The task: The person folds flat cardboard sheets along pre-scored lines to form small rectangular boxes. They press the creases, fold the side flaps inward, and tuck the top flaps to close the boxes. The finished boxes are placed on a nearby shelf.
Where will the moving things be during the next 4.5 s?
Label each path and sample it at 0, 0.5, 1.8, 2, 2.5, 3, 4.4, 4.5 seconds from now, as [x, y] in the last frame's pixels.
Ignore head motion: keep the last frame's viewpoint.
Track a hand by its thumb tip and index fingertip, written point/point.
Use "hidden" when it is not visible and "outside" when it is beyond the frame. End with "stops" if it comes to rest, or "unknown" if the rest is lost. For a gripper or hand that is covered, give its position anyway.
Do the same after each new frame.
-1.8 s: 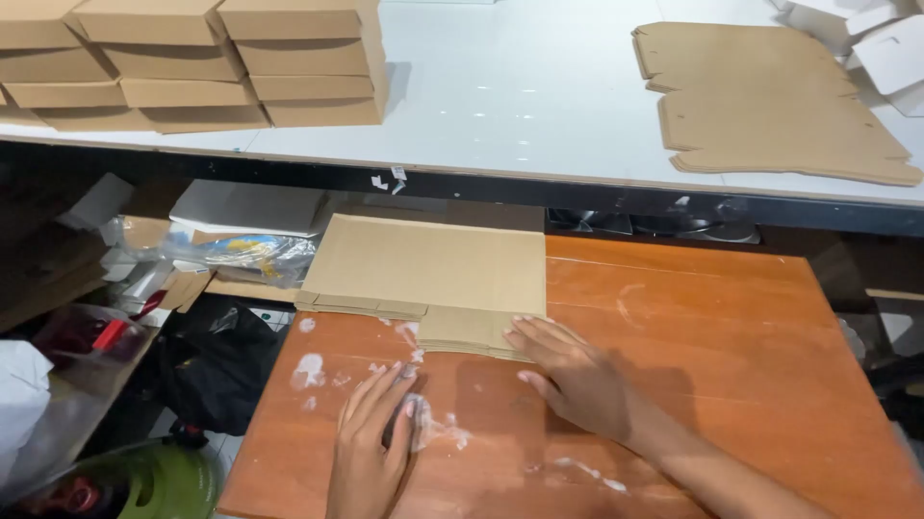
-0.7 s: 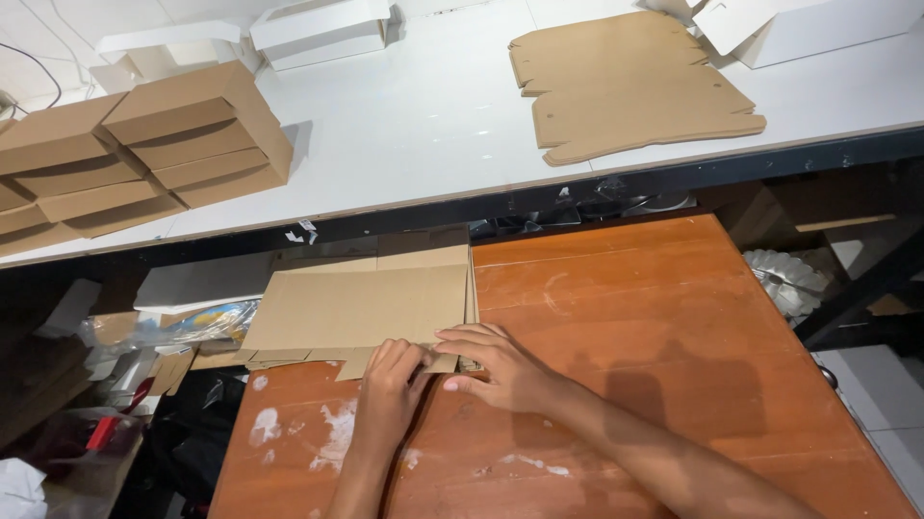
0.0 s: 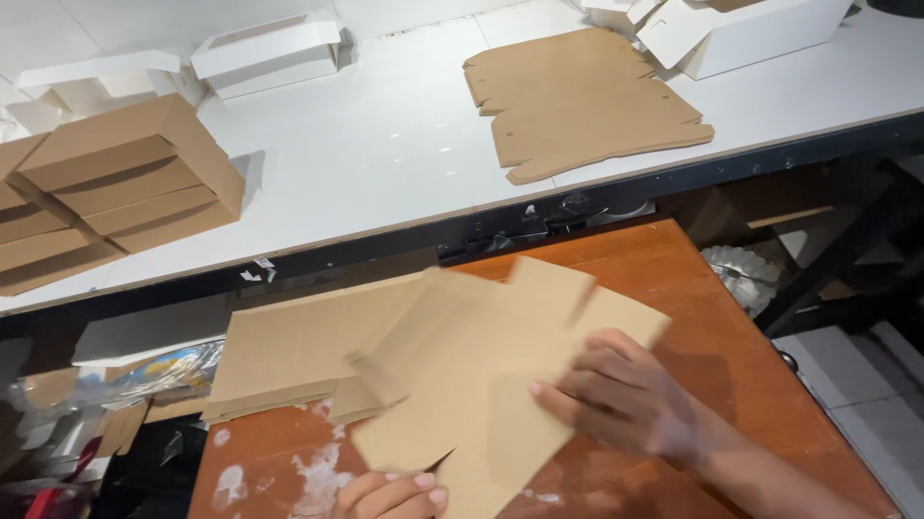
brown pre-scored cardboard box blank: [484, 382] [607, 418] [583, 396] [575, 384] [583, 387] [592, 402] [565, 383] [563, 380]
left hand: [434, 477]/[441, 498] [509, 511]/outside [546, 489]/[547, 439] [545, 486]/[549, 448] [537, 494]/[547, 452] outside/[681, 497] [543, 516]/[545, 470] [547, 516]/[545, 469]
right hand: [553, 394]/[540, 385] outside [617, 507]/[593, 437] [546, 495]/[540, 407] [641, 492]/[673, 372] [668, 490]/[687, 378] outside/[696, 453] outside/[602, 463]

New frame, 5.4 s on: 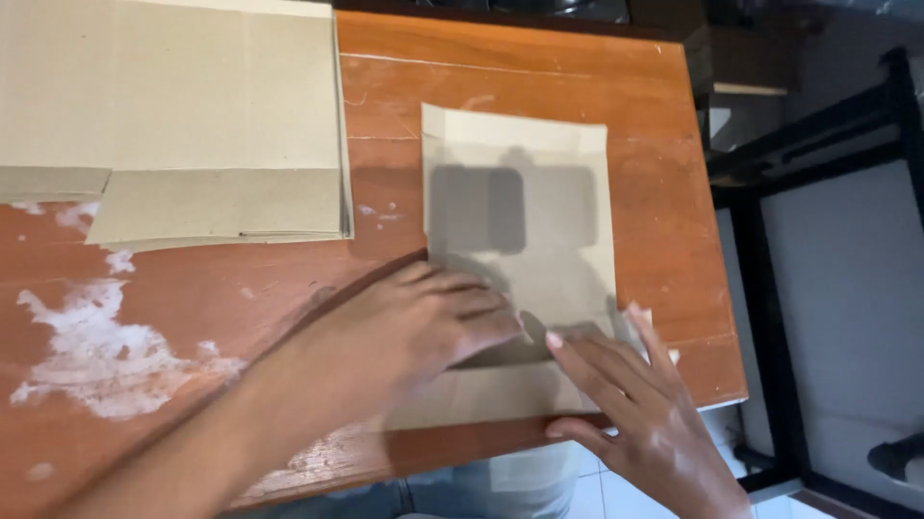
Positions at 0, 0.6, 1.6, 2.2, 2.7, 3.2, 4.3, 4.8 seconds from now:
brown pre-scored cardboard box blank: [520, 285] [516, 292] [511, 277] [531, 277] [537, 282] [547, 288] [536, 286] [531, 287]
left hand: [439, 354]/[515, 336] [433, 311]/[495, 319] [464, 316]/[487, 262] [471, 328]/[499, 267] [467, 329]/[509, 272] [487, 270]/[502, 158] [477, 169]/[479, 73] [479, 171]/[473, 127]
right hand: [540, 426]/[550, 339] [665, 332]/[669, 324] [443, 448]/[467, 343] [459, 432]/[493, 332] [653, 392]/[669, 339] [581, 373]/[655, 302] [492, 409]/[508, 333] [494, 174]/[502, 97]

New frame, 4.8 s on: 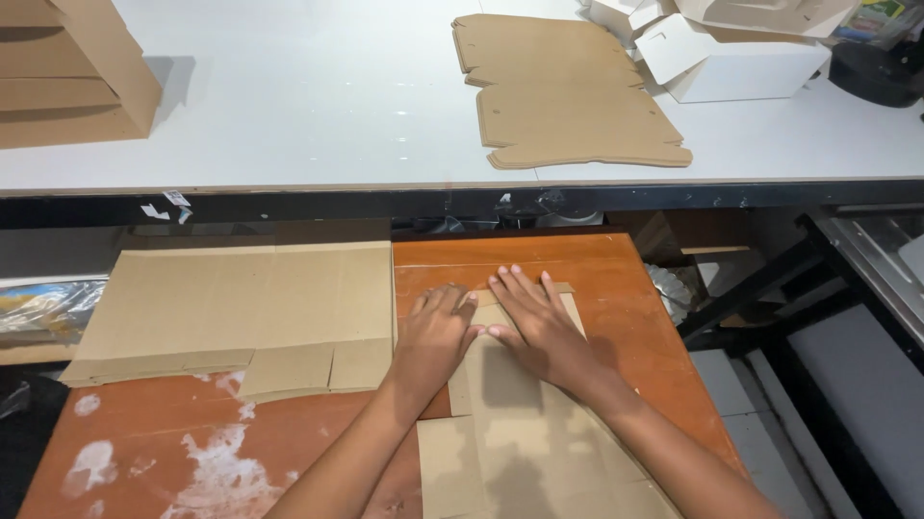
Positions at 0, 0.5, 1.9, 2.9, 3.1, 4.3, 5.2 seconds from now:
brown pre-scored cardboard box blank: [527, 415] [534, 415] [544, 440] [543, 431] [546, 431] [548, 452] [538, 457]
left hand: [480, 329]/[474, 300] [494, 334]/[475, 298] [511, 473]/[506, 428] [496, 457]/[489, 394] [497, 459]/[492, 393] [494, 464]/[488, 402] outside/[401, 498]
right hand: [486, 330]/[488, 281] [543, 323]/[554, 288] [578, 405]/[551, 381] [547, 370]/[557, 318] [490, 392]/[485, 337] [507, 395]/[504, 344] [508, 374]/[481, 336]

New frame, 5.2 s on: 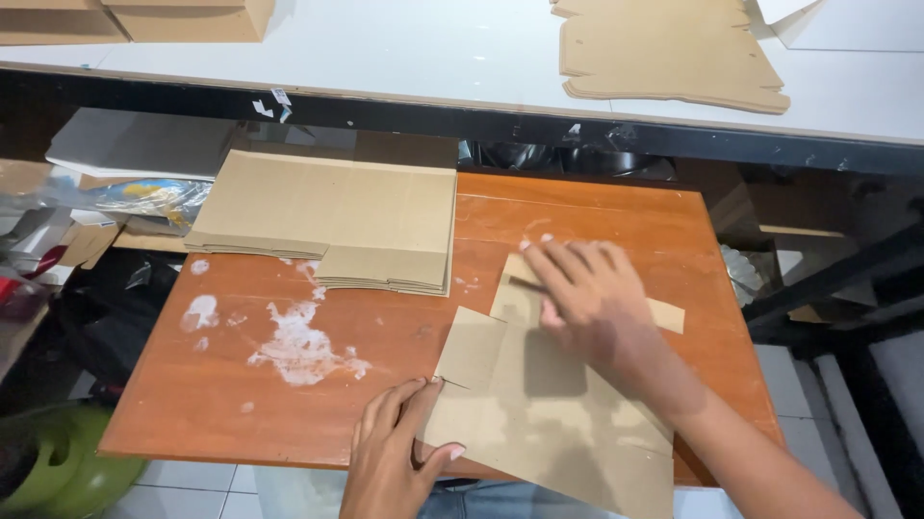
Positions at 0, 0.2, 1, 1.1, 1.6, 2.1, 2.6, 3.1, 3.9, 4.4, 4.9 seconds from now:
brown pre-scored cardboard box blank: [566, 368] [559, 353] [552, 322] [552, 313] [556, 304] [560, 299] [560, 304] [547, 302] [544, 312] stops
left hand: [460, 443]/[437, 385] [456, 434]/[442, 379] [509, 438]/[511, 413] [508, 442]/[517, 409] [512, 466]/[521, 424] [534, 479]/[531, 420] [520, 461]/[531, 420] [525, 484]/[532, 422] [508, 415]/[501, 360] [533, 430]/[520, 391] [534, 442]/[522, 392]
right hand: [549, 291]/[528, 249] [605, 233]/[570, 204] [545, 246]/[539, 228] [545, 274]/[540, 251] [515, 406]/[531, 342] [505, 424]/[508, 356] [526, 442]/[520, 373] [537, 469]/[534, 402] [542, 416]/[548, 358] [477, 388]/[482, 326] [479, 358]/[488, 302]

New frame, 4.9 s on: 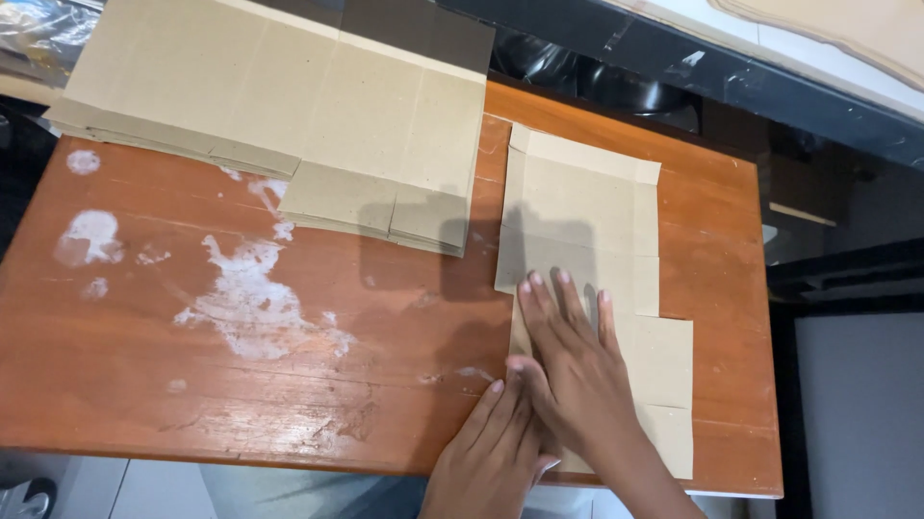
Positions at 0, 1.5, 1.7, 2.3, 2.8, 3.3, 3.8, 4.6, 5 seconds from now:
brown pre-scored cardboard box blank: [585, 308] [580, 335] [578, 333] [583, 332] [590, 337] [609, 346] [594, 347] [589, 355] [598, 350]
left hand: [549, 448]/[543, 391] [558, 395]/[524, 321] [546, 396]/[523, 333] [551, 392]/[527, 327] [561, 401]/[530, 326] [573, 352]/[562, 281] [567, 361]/[544, 287] [562, 354]/[537, 289] [556, 309]/[553, 247]
right hand: [509, 359]/[523, 283] [569, 383]/[552, 328] [499, 367]/[506, 272] [516, 318]/[511, 253] [557, 273]/[538, 232] [591, 267]/[564, 238] [532, 273]/[519, 215] [524, 276]/[523, 217] [563, 281]/[538, 238]

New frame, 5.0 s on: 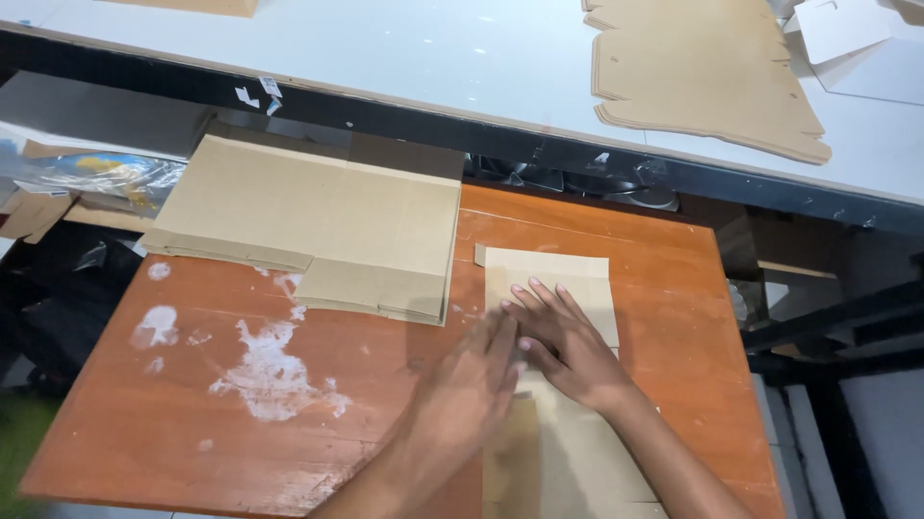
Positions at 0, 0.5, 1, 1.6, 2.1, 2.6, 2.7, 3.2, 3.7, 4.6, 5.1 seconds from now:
left hand: [516, 364]/[511, 311] [507, 281]/[523, 252] [524, 325]/[516, 290] [529, 333]/[514, 293] [549, 330]/[519, 271] [560, 305]/[530, 272] [565, 302]/[542, 271] [584, 312]/[576, 278] [581, 309]/[575, 280] [577, 305]/[576, 274] [566, 310]/[579, 289]
right hand: [520, 339]/[500, 305] [537, 318]/[526, 291] [504, 294]/[490, 270] [466, 270]/[480, 257] [594, 291]/[610, 258] [601, 292]/[607, 237] [609, 299]/[590, 259] [614, 291]/[591, 264] [582, 277]/[581, 260] [619, 296]/[613, 265] [598, 322]/[576, 300]

